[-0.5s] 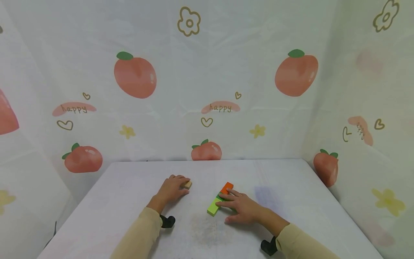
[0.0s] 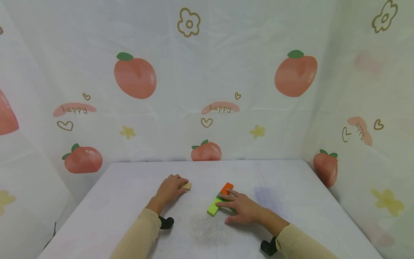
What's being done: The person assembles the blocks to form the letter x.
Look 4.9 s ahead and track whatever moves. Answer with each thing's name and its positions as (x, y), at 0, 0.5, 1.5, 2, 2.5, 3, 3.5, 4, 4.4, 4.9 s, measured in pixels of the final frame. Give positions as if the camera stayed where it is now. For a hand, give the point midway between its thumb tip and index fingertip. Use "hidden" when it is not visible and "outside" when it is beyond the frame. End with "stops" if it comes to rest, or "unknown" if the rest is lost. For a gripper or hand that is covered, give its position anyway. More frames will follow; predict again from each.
plain wooden block: (186, 186) (186, 186) (191, 186) (195, 187) (199, 188) (202, 188) (205, 188) (209, 189) (211, 192) (212, 193)
left hand: (185, 188) (185, 188) (191, 188) (195, 189) (199, 191) (202, 190) (205, 190) (209, 191) (211, 193) (212, 195)

